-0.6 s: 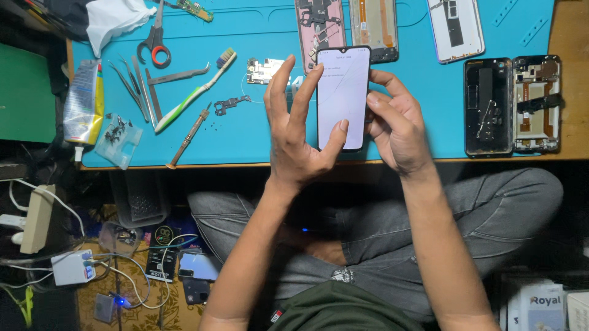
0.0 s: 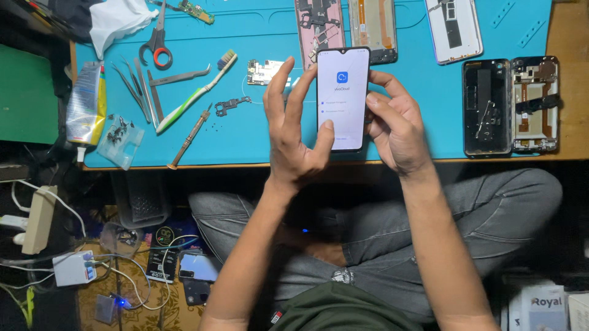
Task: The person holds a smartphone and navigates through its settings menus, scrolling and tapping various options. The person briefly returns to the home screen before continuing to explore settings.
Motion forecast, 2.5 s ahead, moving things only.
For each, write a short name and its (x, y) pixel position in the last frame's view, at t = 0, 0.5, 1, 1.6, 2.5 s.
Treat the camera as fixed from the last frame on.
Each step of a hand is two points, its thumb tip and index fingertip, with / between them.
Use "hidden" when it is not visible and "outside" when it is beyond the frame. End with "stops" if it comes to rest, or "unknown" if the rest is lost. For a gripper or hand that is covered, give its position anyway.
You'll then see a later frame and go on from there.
left hand: (328, 120)/(312, 71) (345, 136)/(318, 68) (349, 132)/(314, 67) (351, 134)/(316, 67) (346, 129)/(318, 71)

